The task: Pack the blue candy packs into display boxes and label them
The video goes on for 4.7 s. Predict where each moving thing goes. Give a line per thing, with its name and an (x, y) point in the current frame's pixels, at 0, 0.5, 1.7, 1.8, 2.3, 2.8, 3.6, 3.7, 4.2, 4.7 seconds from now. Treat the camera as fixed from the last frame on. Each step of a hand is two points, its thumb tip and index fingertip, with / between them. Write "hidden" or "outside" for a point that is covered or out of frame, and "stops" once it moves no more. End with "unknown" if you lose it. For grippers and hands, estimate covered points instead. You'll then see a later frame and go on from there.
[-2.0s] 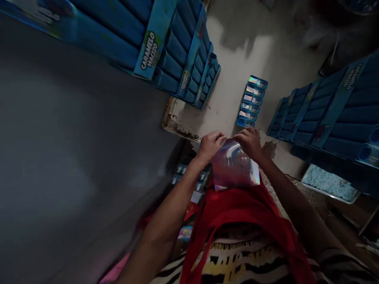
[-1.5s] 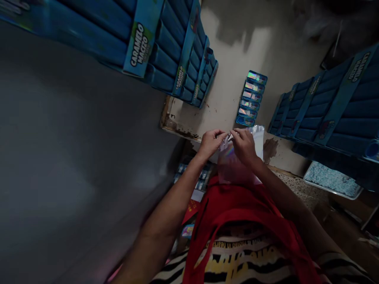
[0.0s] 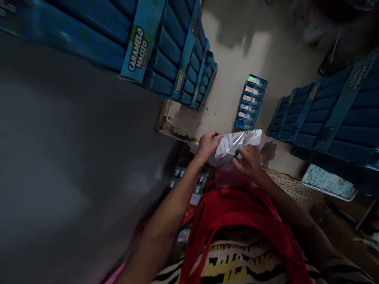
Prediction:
blue six-pack candy display box: (251, 103) (251, 103) (252, 103) (252, 102) (226, 90) (222, 91) stops
holographic sticker strip: hidden (236, 134) hidden hidden (236, 123) outside outside outside outside outside
left hand: (222, 135)/(222, 138) (223, 120)/(235, 133) (241, 112)/(236, 110) (249, 112)/(243, 106) (229, 108)/(221, 94) outside outside outside outside unknown
right hand: (235, 156)/(236, 157) (243, 134)/(247, 138) (250, 122)/(253, 120) (250, 118)/(250, 119) (235, 116)/(238, 122) outside outside outside outside unknown

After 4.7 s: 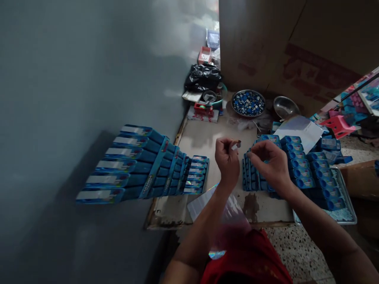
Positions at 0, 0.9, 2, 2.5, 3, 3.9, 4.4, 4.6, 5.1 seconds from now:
holographic sticker sheet: (218, 216) (218, 216) (218, 216) (218, 216) (219, 219) (221, 219) (223, 209) (226, 208) (228, 207)
holographic sticker strip: (235, 146) (239, 152) (265, 138) stops
left hand: (236, 140)/(232, 145) (233, 144)/(231, 149) (258, 136)/(253, 140) (220, 178)/(218, 181) (205, 201)/(205, 204) (209, 194)/(210, 198) (211, 193)/(212, 195) (213, 193)/(215, 195) (214, 194)/(216, 196)
right hand: (247, 154)/(251, 153) (244, 157)/(249, 163) (268, 138)/(275, 139) unknown

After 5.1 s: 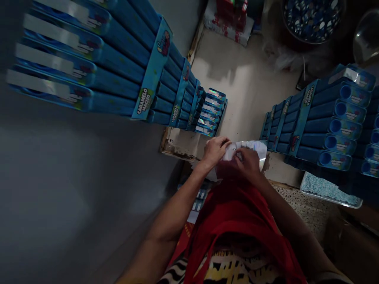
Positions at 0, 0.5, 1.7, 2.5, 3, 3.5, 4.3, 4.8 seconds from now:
holographic sticker sheet: (240, 159) (246, 159) (230, 158) stops
holographic sticker strip: hidden hidden hidden (248, 144) (246, 138) (244, 140) (219, 165) (265, 168)
holographic sticker strip: hidden hidden hidden (235, 163) (228, 155) (231, 167) (194, 148) (207, 74)
holographic sticker strip: hidden hidden hidden (248, 174) (247, 164) (244, 173) (249, 204) outside
left hand: (229, 142)/(229, 145) (232, 142)/(233, 144) (233, 155)/(236, 143) (233, 163)/(222, 153) (237, 177)/(238, 173) (235, 173)/(235, 176) (182, 150)/(193, 148) (183, 100)/(243, 109)
right hand: (235, 156)/(234, 153) (235, 167)/(235, 167) unknown

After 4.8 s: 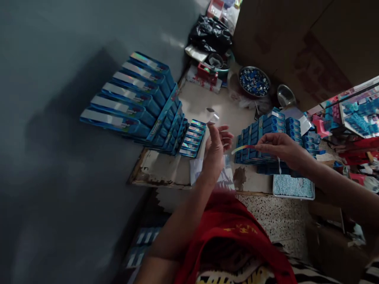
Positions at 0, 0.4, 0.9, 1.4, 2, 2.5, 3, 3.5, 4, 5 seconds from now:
holographic sticker strip: (242, 148) (260, 137) (274, 119) (271, 121) (280, 112) (283, 114) (273, 120) (270, 121) (269, 122) (273, 122)
holographic sticker strip: (212, 115) hidden hidden hidden (283, 102) (286, 104) (277, 109) (275, 109) (269, 115) (252, 130)
holographic sticker strip: (280, 166) (288, 153) hidden hidden (298, 130) (297, 132) hidden hidden hidden (277, 159)
left hand: (206, 125)/(226, 129) (258, 117)/(250, 124) (274, 99)/(266, 107) (270, 101)/(263, 110) (282, 84)/(273, 97) (286, 90)/(273, 102) (275, 99)/(264, 108) (273, 103)/(264, 107) (264, 104)/(259, 112) (257, 120)/(256, 111)
right hand: (251, 146)/(258, 151) (261, 134)/(271, 141) (274, 120)/(283, 126) (274, 121)/(280, 124) (283, 120)/(278, 120) (284, 117)/(285, 122) (276, 119)/(282, 125) (275, 121)/(279, 124) (271, 122)/(283, 123) (268, 136)/(258, 143)

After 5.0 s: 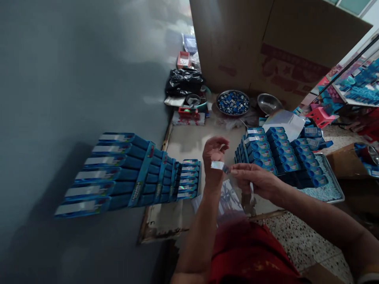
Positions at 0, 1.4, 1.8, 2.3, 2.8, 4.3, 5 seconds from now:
holographic sticker strip: (219, 166) (223, 185) (236, 163) (252, 149) (253, 146) stops
holographic sticker strip: (252, 192) hidden (264, 175) (272, 158) (271, 153) (253, 161) (252, 162)
left hand: (226, 150)/(222, 140) (233, 163)/(234, 162) (230, 167)/(233, 167) (246, 148)/(244, 155) (247, 145)/(245, 150) (240, 164)/(244, 168) (244, 162)/(246, 165)
right hand: (229, 172)/(231, 177) (226, 172)/(232, 175) (240, 159)/(247, 162) (256, 144)/(262, 149) (256, 143)/(263, 146) (258, 158)/(267, 149) (255, 157)/(263, 149)

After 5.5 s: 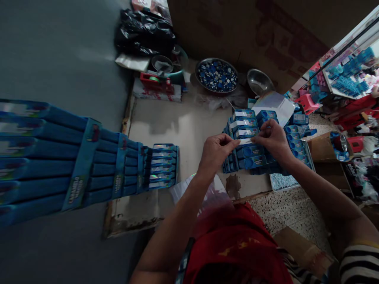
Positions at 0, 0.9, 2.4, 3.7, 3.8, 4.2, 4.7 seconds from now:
holographic sticker sheet: (200, 199) (200, 199) (200, 199) (202, 197) (202, 196) (204, 197) (211, 197)
left hand: (243, 139)/(234, 148) (240, 141)/(229, 145) (238, 128)/(229, 135) (198, 172)/(201, 168) (184, 197)/(185, 191) (194, 184)/(191, 173) (192, 182)/(193, 180)
right hand: (252, 139)/(263, 130) (252, 142)/(257, 134) (246, 125)/(244, 121) unknown

